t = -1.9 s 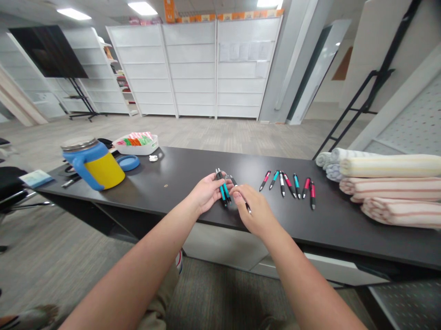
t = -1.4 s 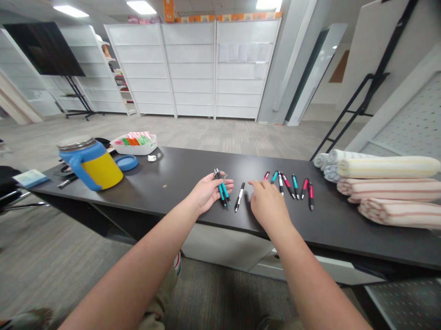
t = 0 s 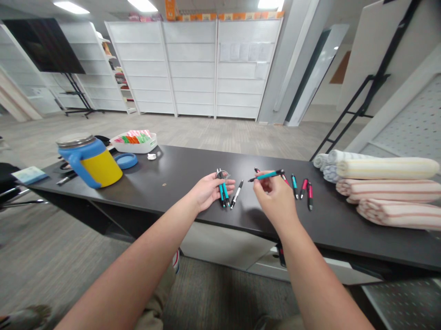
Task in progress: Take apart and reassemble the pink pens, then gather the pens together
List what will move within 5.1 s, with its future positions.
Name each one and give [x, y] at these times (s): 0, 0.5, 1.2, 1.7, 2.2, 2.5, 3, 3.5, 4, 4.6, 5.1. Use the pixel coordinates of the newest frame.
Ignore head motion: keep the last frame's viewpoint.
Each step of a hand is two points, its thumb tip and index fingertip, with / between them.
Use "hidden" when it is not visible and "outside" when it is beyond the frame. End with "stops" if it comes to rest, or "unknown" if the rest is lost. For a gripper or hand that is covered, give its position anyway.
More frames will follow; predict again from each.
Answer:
bundle of pens with rubber band: [223, 188] [225, 190] [219, 188] [220, 188] [220, 190] [222, 190] [217, 178] [234, 178] [224, 176] [219, 177] [215, 175]
teal pen: [267, 176] [241, 191] [238, 188] [239, 188] [237, 189] [231, 191] hidden hidden hidden hidden hidden
left hand: [228, 181]/[228, 175] [230, 184]/[231, 176] [226, 178]/[226, 175] [227, 178]/[226, 175] [230, 179]/[229, 172] [229, 178]/[232, 177] [224, 166]/[224, 163] [240, 181]/[243, 172] [233, 180]/[235, 169] [228, 179]/[228, 175] [227, 176]/[227, 175]
right hand: [256, 182]/[256, 178] [236, 191]/[233, 189] [235, 190]/[233, 187] [237, 190]/[237, 189] [234, 191]/[234, 190] [230, 194]/[228, 191] [230, 193]/[229, 184] [245, 180]/[240, 179] [238, 182]/[232, 181] [230, 182]/[224, 181] [230, 182]/[223, 181]

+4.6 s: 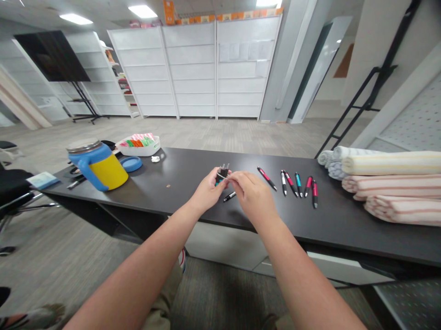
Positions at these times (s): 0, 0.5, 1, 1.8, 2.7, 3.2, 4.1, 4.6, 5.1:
teal pen: [298, 184] [298, 184] [298, 184] [298, 184] [296, 178] [291, 157] [234, 197] [233, 199] [229, 191]
left hand: [230, 179]/[231, 175] [230, 176]/[229, 174] [230, 180]/[228, 185] [231, 175]/[227, 178] [229, 172]/[226, 178] [228, 171]/[226, 177] [229, 171]/[228, 178] [230, 175]/[231, 181] [228, 171]/[229, 176]
right hand: [232, 182]/[227, 181] [232, 182]/[226, 180] [234, 182]/[229, 181] [233, 184]/[230, 184] [296, 185]/[300, 190] [292, 166]/[292, 166] [231, 192]/[226, 187] [236, 192]/[225, 184] [234, 194]/[221, 183]

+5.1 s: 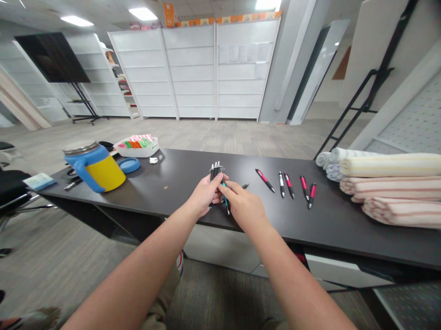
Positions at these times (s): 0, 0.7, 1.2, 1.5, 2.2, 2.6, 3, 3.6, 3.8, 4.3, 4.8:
pink pen: [265, 180] [265, 180] [265, 180] [265, 180] [265, 180] [265, 180] [265, 180] [262, 176] [270, 166] [228, 204] [224, 198]
teal pen: [225, 193] [220, 181] [220, 185] hidden hidden hidden hidden hidden hidden hidden hidden
left hand: [225, 173]/[226, 178] [221, 171]/[222, 174] [224, 176]/[221, 181] [224, 179]/[224, 180] [226, 180]/[224, 185] [228, 181]/[227, 179] [225, 177]/[224, 181] [225, 176]/[225, 181] [221, 173]/[222, 178] [222, 176]/[222, 177] [224, 183]/[227, 182]
right hand: [231, 196]/[218, 185] [222, 190]/[220, 188] [221, 191]/[218, 188] [230, 180]/[226, 175] [229, 182]/[224, 179] [230, 180]/[226, 178] [236, 178]/[233, 175] [270, 182]/[272, 184] [261, 175]/[264, 171] [224, 194]/[215, 190] [225, 190]/[216, 184]

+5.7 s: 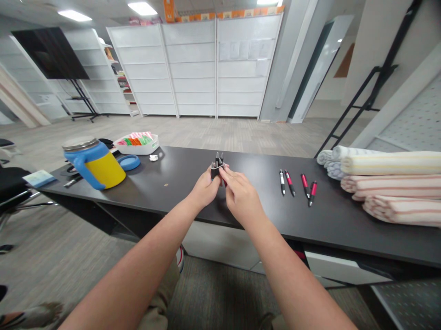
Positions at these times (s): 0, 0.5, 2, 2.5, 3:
bundle of pens with rubber band: [217, 171] [218, 172] [216, 183] [217, 186] [216, 188]
pink pen: [289, 183] [289, 183] [283, 157] [229, 198] [227, 197]
left hand: [222, 173]/[228, 168] [229, 178]/[228, 173] [213, 163]/[224, 180] [219, 165]/[223, 187] [224, 169]/[224, 184]
right hand: [230, 184]/[216, 169] [228, 181]/[222, 177] [270, 169]/[277, 160] [225, 190]/[218, 188] [224, 189]/[217, 186]

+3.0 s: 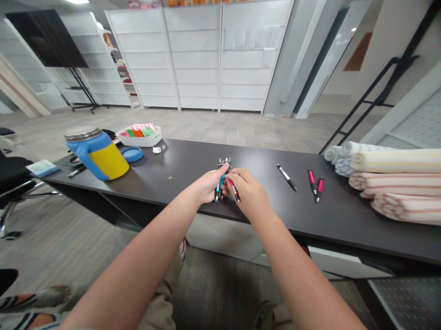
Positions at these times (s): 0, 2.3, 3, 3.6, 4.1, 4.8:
bundle of pens with rubber band: [221, 181] [211, 170] [205, 162] stops
pink pen: [234, 190] [220, 174] [229, 168] [233, 166] stops
left hand: [230, 162]/[230, 177] [220, 152]/[218, 166] [218, 151]/[217, 156] stops
right hand: [231, 182]/[223, 179] [192, 307]/[193, 308] [249, 182]/[252, 180] [248, 181]/[251, 180] [248, 180]/[250, 181] [247, 179]/[245, 182]

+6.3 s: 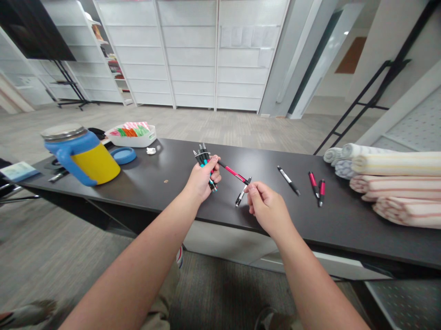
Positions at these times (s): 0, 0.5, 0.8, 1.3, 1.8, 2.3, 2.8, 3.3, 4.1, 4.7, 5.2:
bundle of pens with rubber band: [205, 165] [205, 165] [206, 165] [210, 166] [211, 166] [212, 167] [230, 166] [237, 166] [244, 174] [231, 171] [225, 170]
pink pen: [234, 171] [234, 173] [234, 174] [233, 182] [237, 181] [237, 179] [241, 182] [245, 183] hidden hidden hidden
left hand: [221, 156]/[219, 160] [222, 157]/[221, 160] [222, 157]/[221, 160] [226, 159]/[227, 163] [227, 160]/[227, 163] [218, 154]/[228, 160] [235, 159]/[244, 161] [249, 164]/[246, 170] [250, 180]/[251, 177] [243, 178]/[237, 178] [243, 172]/[233, 174]
right hand: [249, 186]/[245, 194] [250, 186]/[247, 198] [249, 188]/[238, 197] [238, 202]/[231, 202] [235, 210]/[236, 186] [244, 192]/[239, 186] [244, 192]/[241, 186] [243, 187]/[244, 188] [255, 177]/[249, 174] [252, 178]/[249, 176] [332, 194]/[323, 190]

